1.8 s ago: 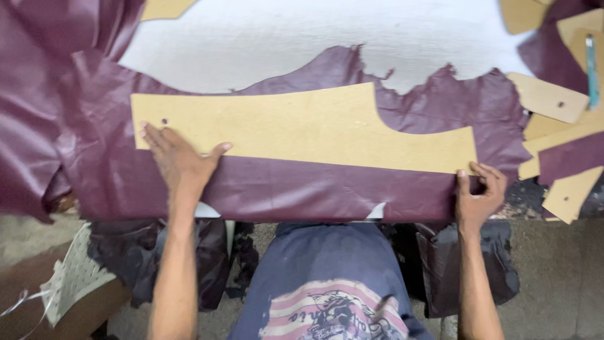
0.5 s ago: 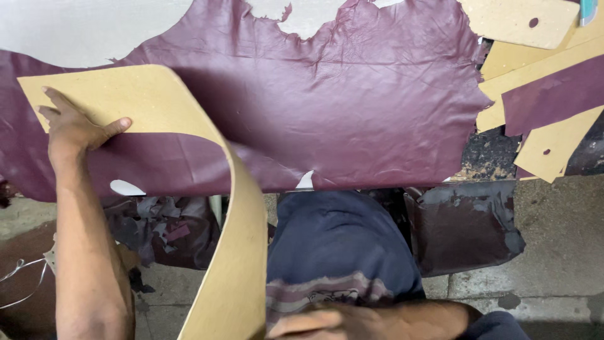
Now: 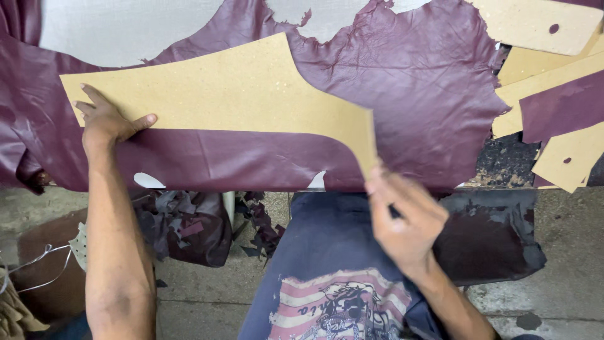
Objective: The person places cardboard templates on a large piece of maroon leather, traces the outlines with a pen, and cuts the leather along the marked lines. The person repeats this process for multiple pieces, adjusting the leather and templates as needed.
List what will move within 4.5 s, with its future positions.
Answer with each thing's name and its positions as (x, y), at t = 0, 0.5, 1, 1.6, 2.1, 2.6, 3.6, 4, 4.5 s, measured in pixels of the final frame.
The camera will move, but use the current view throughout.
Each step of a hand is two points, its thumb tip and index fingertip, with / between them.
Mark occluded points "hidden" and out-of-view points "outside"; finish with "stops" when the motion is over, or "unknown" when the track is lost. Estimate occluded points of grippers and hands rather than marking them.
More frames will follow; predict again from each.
long curved cardboard template: (250, 90) (255, 92) (253, 94) (253, 95) (256, 97) (253, 98) (246, 94) (244, 93) (233, 118)
teal cutting knife: outside outside outside outside outside outside outside outside (170, 95)
left hand: (158, 120)/(77, 85) (154, 119)/(79, 86) (154, 122)/(80, 92) (158, 120)/(76, 91) (162, 121)/(79, 99) (161, 122)/(79, 97) unknown
right hand: (380, 190)/(379, 180) (421, 141)/(424, 123) (419, 143)/(421, 130) (420, 138)/(424, 125) (431, 139)/(437, 130) (410, 183)/(408, 173) (569, 8)/outside outside (204, 83)/(188, 79)

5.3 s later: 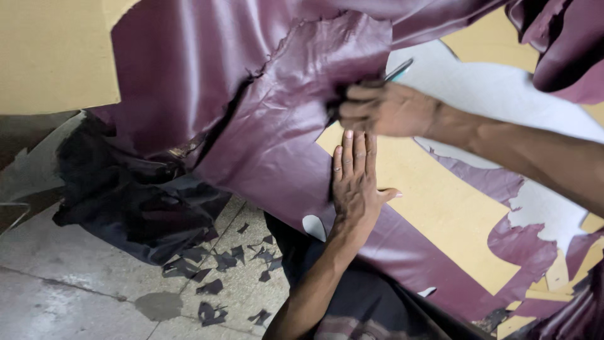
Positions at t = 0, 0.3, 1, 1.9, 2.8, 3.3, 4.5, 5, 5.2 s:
long curved cardboard template: (434, 194) (430, 200) (426, 187) (449, 207) (486, 219) (503, 227) (530, 257) (446, 207) (489, 225)
teal cutting knife: (396, 73) (398, 97) hidden (525, 219) (568, 297) (567, 292) (522, 326) (513, 305) (456, 249)
left hand: (400, 194)/(368, 133) (408, 202)/(375, 136) (403, 201)/(367, 135) (477, 256)/(499, 209) (488, 271)/(507, 212) (520, 299)/(534, 278) (511, 294)/(524, 274) (406, 183)/(407, 139) (412, 178)/(406, 146)
right hand: (403, 100)/(378, 91) (411, 104)/(402, 87) (446, 193)/(454, 163) (517, 222)/(521, 212) (530, 284)/(529, 268) (545, 289)/(544, 274) (513, 323)/(515, 316) (504, 300)/(506, 289) (453, 258)/(451, 242)

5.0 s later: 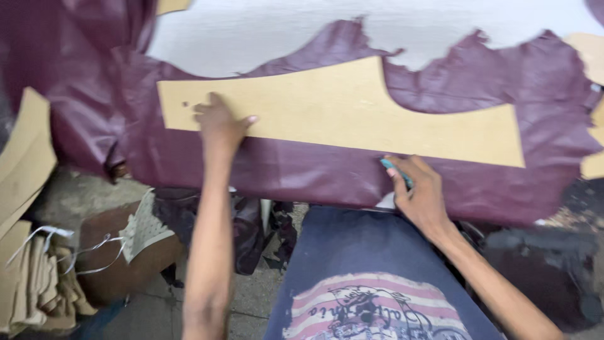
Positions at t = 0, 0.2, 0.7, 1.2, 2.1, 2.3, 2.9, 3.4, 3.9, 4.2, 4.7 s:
long curved cardboard template: (340, 109) (378, 99) (320, 99) (328, 97) (308, 85) (310, 93) (294, 86) outside hidden hidden hidden
teal cutting knife: (394, 171) (275, 150) hidden hidden outside outside outside (596, 123) (523, 67) outside outside
left hand: (256, 119)/(210, 96) (274, 110)/(244, 93) (252, 88)/(237, 80) (247, 91)/(241, 91) (248, 122)/(217, 74) (248, 125)/(221, 62) (198, 117)/(178, 115) (73, 234)/(62, 233) (80, 212)/(78, 209) (60, 184)/(61, 181) (239, 111)/(229, 80)
right hand: (398, 170)/(392, 157) (289, 157)/(277, 146) (205, 126)/(183, 108) (243, 146)/(230, 129) (550, 175)/(531, 146) (547, 185)/(531, 157) unknown

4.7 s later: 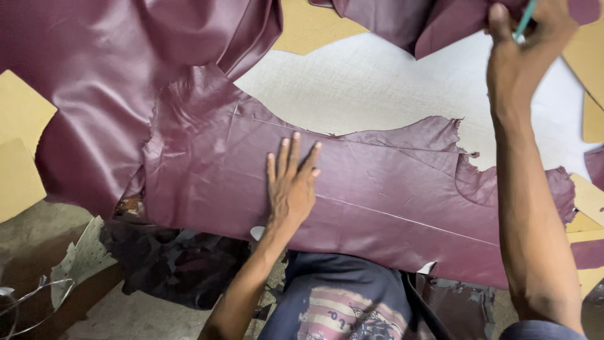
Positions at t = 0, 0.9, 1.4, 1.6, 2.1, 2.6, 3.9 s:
teal cutting knife: (525, 21) (461, 228) (513, 296) (481, 294) (483, 285) (517, 265) (505, 220)
cut maroon leather panel: (458, 21) (416, 207) (459, 230) (410, 227) (392, 226) (398, 200) (350, 164)
left hand: (318, 170)/(319, 142) (369, 170)/(375, 157) (379, 152)/(371, 152) (284, 177)/(278, 180) (253, 178)/(228, 160) (222, 137)/(224, 124) (254, 146)/(238, 111)
right hand: (493, 14)/(506, 19) (423, 224)/(465, 212) (517, 273)/(516, 275) (484, 264)/(488, 277) (496, 262)/(505, 268) (518, 245)/(518, 240) (475, 211)/(488, 223)

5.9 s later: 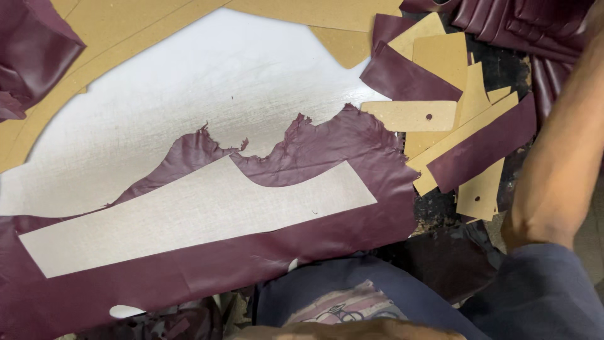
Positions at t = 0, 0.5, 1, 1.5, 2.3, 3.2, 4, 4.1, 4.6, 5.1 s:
teal cutting knife: hidden (423, 154) (407, 155) (397, 170) (425, 150) (327, 149) (376, 147) (377, 153) (389, 150) (393, 98)
large ragged maroon leather hide: (212, 266) (254, 260) (267, 235) (260, 236) (281, 236) (259, 249) (217, 255) (216, 255) (221, 261) (203, 257)
small rectangular cardboard template with hole: (409, 115) (409, 115) (409, 115) (409, 115) (409, 115) (409, 115) (409, 115) (409, 115) (409, 115) (418, 101)
left hand: (347, 302)/(368, 310) (281, 162)/(262, 144) (282, 167)/(274, 162) (249, 188)/(243, 180) (301, 141)/(294, 140) (244, 166)/(240, 175) (313, 186)/(307, 153) (328, 179)/(323, 144) (364, 180)/(354, 143) (284, 186)/(267, 159)

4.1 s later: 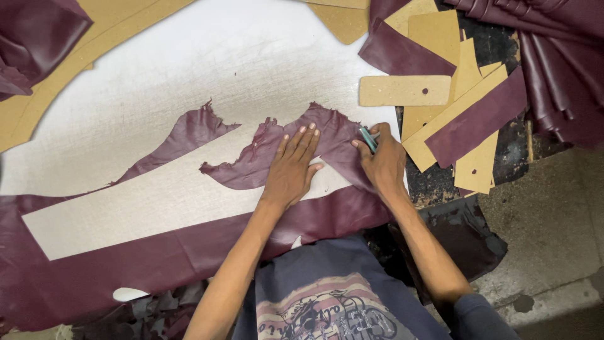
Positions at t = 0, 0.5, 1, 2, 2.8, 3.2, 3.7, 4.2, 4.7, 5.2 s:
teal cutting knife: (368, 139) (380, 135) (382, 84) (460, 54) (343, 129) (269, 155) (307, 132) (341, 141) (331, 153) (258, 170)
large ragged maroon leather hide: (212, 246) (218, 251) (200, 247) stops
small rectangular cardboard template with hole: (405, 91) (405, 91) (402, 88) (406, 41) (286, 141) (293, 149) (290, 150) (291, 155) (286, 141) (303, 148)
left hand: (321, 166)/(315, 132) (357, 166)/(345, 129) (278, 174)/(261, 147) (258, 179)/(261, 161) (260, 177)/(251, 162) (304, 193)/(284, 166) (305, 191)/(289, 169) (305, 180)/(300, 144) (275, 152)/(300, 131) (273, 154)/(320, 128)
right hand: (354, 142)/(371, 136) (372, 134)/(376, 132) (370, 104)/(374, 74) (423, 41)/(432, 45) (325, 140)/(326, 120) (292, 160)/(270, 146) (290, 164)/(272, 156) (346, 142)/(339, 129) (336, 164)/(332, 151) (264, 181)/(260, 163)

